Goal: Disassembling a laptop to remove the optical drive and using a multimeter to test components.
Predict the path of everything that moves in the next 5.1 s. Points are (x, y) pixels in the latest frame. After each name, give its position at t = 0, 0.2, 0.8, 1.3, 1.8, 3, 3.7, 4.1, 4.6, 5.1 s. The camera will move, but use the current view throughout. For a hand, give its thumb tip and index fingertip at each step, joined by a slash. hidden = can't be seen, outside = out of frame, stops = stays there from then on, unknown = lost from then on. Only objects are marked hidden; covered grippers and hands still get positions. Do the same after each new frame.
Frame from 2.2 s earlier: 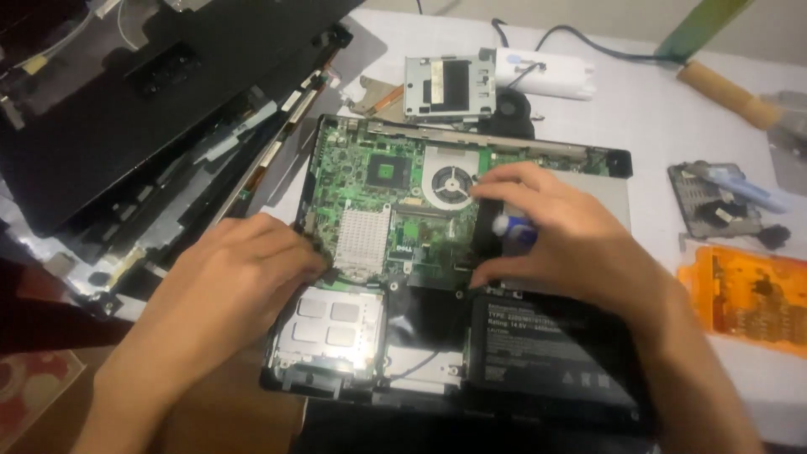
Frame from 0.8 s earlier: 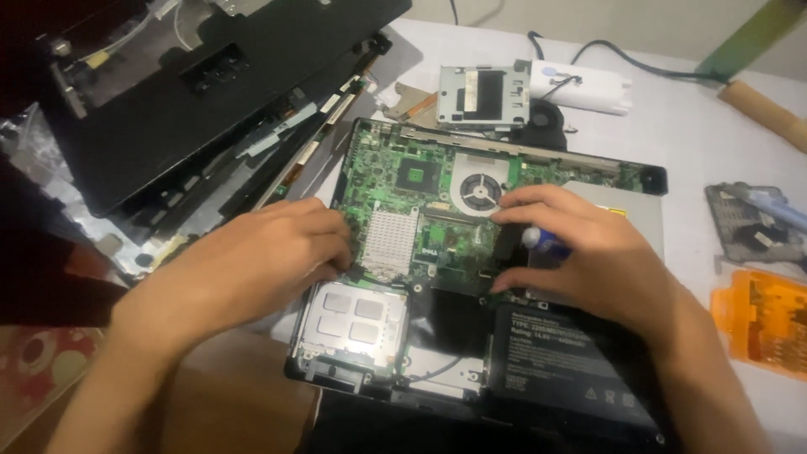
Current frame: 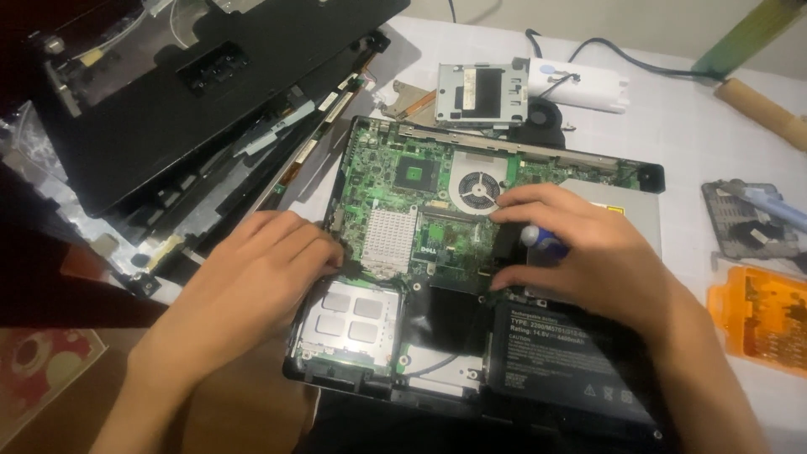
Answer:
blue screwdriver: (546, 241) (547, 240) (551, 245) (557, 294) (548, 296) (635, 340) outside outside (749, 75) (673, 63)
black speaker cable assembly: (426, 370) (428, 368) (394, 314) (377, 433) (425, 397) (611, 201) (794, 134) (640, 20) (539, 27) (546, 70)
left hand: (315, 278)/(336, 266) (312, 277)/(338, 264) (345, 251)/(343, 260) (347, 379)/(368, 393) (302, 227)/(297, 197) (431, 104)/(392, 129) (504, 185)/(522, 133) (618, 218)/(601, 128) (440, 21)/outside (491, 52)/(490, 54)
right hand: (498, 291)/(491, 222) (498, 291)/(494, 223) (507, 289)/(493, 230) (507, 338)/(488, 291) (489, 322)/(470, 269) (534, 357)/(535, 347) (783, 111)/outside outside (633, 59)/(644, 61) (613, 55)/(616, 61)

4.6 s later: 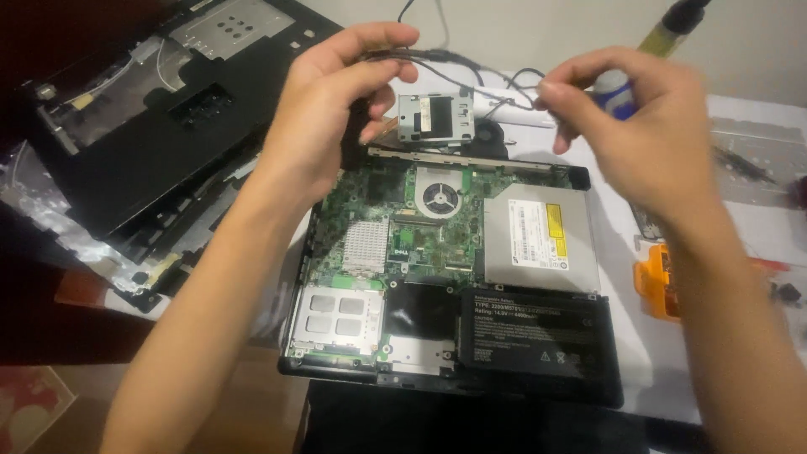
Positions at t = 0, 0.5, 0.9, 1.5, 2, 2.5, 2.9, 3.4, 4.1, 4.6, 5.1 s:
blue screwdriver: (617, 101) (578, 92) (563, 146) (536, 196) (404, 133) (397, 145) (406, 144) (401, 148) (394, 141) (399, 141) (422, 156)
black speaker cable assembly: (467, 73) (483, 101) (472, 145) (366, 114) stops
left hand: (393, 70)/(414, 41) (440, 88)/(440, 89) (427, 134)/(432, 108) (380, 278)/(377, 224) (396, 201)/(400, 193) (388, 233)/(382, 200) (380, 251)/(375, 232) (379, 252)/(374, 238) stops
right hand: (539, 92)/(547, 93) (534, 87)/(538, 91) (517, 142)/(515, 148) (546, 99)/(517, 143) (372, 69)/(375, 107) (378, 152)/(377, 109) (388, 151)/(392, 117) (380, 155)/(386, 115) (381, 149)/(422, 47) (384, 139)/(413, 90) (385, 135)/(413, 143)

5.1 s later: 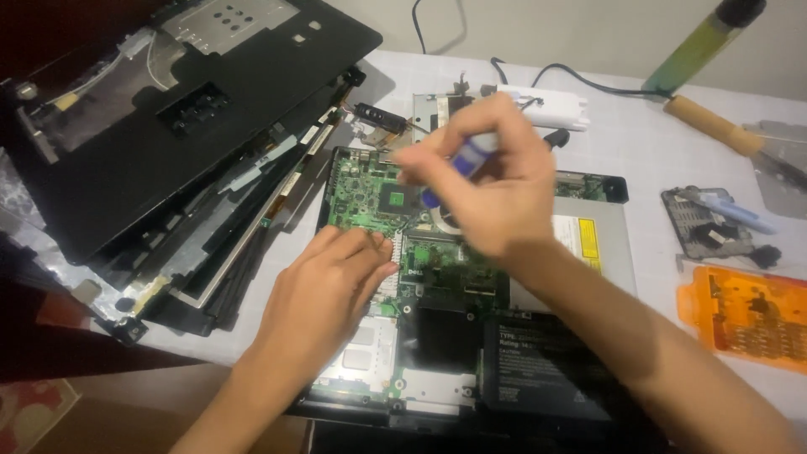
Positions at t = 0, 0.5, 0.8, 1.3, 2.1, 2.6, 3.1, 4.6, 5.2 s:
blue screwdriver: (451, 174) (401, 156) (403, 168) (414, 161) (411, 165) (415, 164) (426, 169) stops
right hand: (407, 148)/(441, 159) (375, 156)/(381, 136) (388, 124)/(378, 113) (401, 158)/(403, 118) (397, 170)/(405, 122) (387, 180)/(402, 133) (412, 163)/(437, 120) (412, 170)/(408, 103) (406, 171)/(396, 117)

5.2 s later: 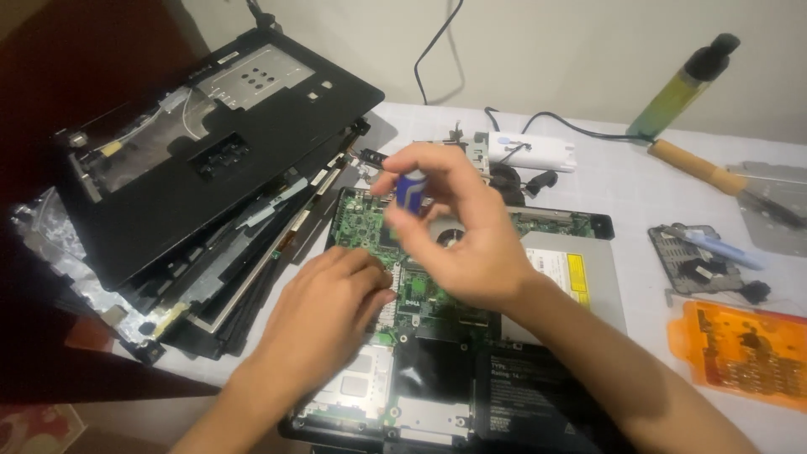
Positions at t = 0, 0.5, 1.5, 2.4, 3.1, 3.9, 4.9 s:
blue screwdriver: (409, 206) (413, 210) (456, 172) (508, 204) (511, 203) (530, 294) (773, 344)
left hand: (392, 295)/(388, 290) (392, 296)/(383, 287) (362, 274)/(377, 278) (361, 258)/(380, 258) (356, 258)/(386, 252) (458, 273)/(461, 276) (477, 273)/(486, 271)
right hand: (395, 212)/(384, 168) (412, 202)/(394, 151) (429, 174)/(426, 135) (496, 191)/(493, 157) (498, 186)/(496, 155) (479, 272)/(504, 251) (717, 323)/(740, 325)

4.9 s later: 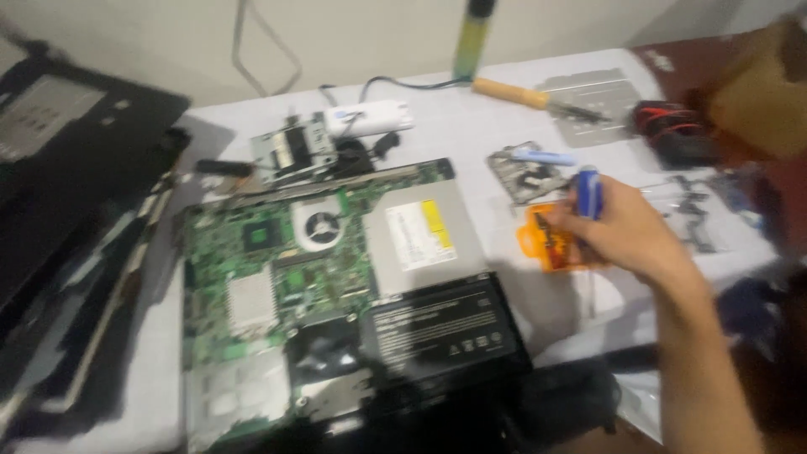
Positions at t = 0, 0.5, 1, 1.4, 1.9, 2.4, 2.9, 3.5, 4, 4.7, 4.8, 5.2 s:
blue screwdriver: (589, 221) (566, 197) (335, 167) (159, 222) (149, 277) (171, 283) (195, 283) (187, 287) (163, 289) (139, 283) (133, 288) (115, 291)
left hand: (299, 249)/(310, 244) (53, 300)/(88, 274) (374, 95)/(393, 58) (223, 280)/(229, 269) (212, 311)/(213, 296) (217, 310)/(221, 300) (228, 315)/(217, 314) (238, 321)/(221, 321) (203, 345)/(186, 262) (156, 296)/(175, 260) (148, 305)/(165, 256) (143, 297)/(101, 230)
right hand: (550, 219)/(567, 214) (521, 188)/(538, 184) (304, 155)/(306, 143) (120, 229)/(105, 179) (232, 351)/(226, 292) (241, 352)/(230, 295) (234, 354)/(218, 301) (209, 347)/(205, 276) (149, 331)/(140, 302) (243, 335)/(238, 309) (247, 334)/(234, 314) (251, 331)/(237, 309)

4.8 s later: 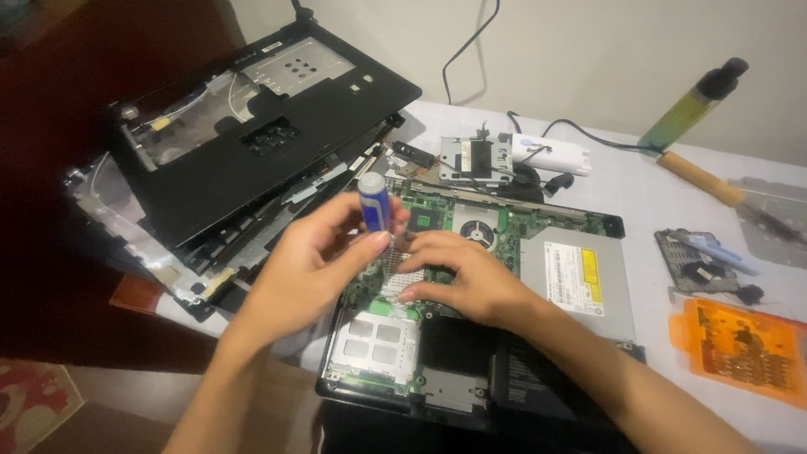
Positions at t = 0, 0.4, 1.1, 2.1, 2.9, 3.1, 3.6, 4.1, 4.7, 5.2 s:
blue screwdriver: (377, 223) (378, 221) (378, 229) (383, 225) (376, 213) (387, 216) (401, 218) (380, 225) (366, 228) (373, 225)
left hand: (385, 241)/(404, 209) (391, 234)/(392, 172) (369, 222)/(409, 167) (401, 235)/(414, 191) (425, 218)/(395, 193) (414, 211)/(423, 189) (414, 241)/(426, 172) (406, 253)/(383, 209) (393, 256)/(391, 232) (383, 257)/(400, 221)
right hand: (404, 296)/(394, 275) (405, 296)/(394, 272) (405, 294)/(395, 273) (405, 292)/(395, 273) (404, 293)/(396, 273) (408, 293)/(397, 273) (389, 272)/(373, 253) (384, 274)/(381, 270) (385, 275)/(367, 265) (385, 274)/(368, 269)

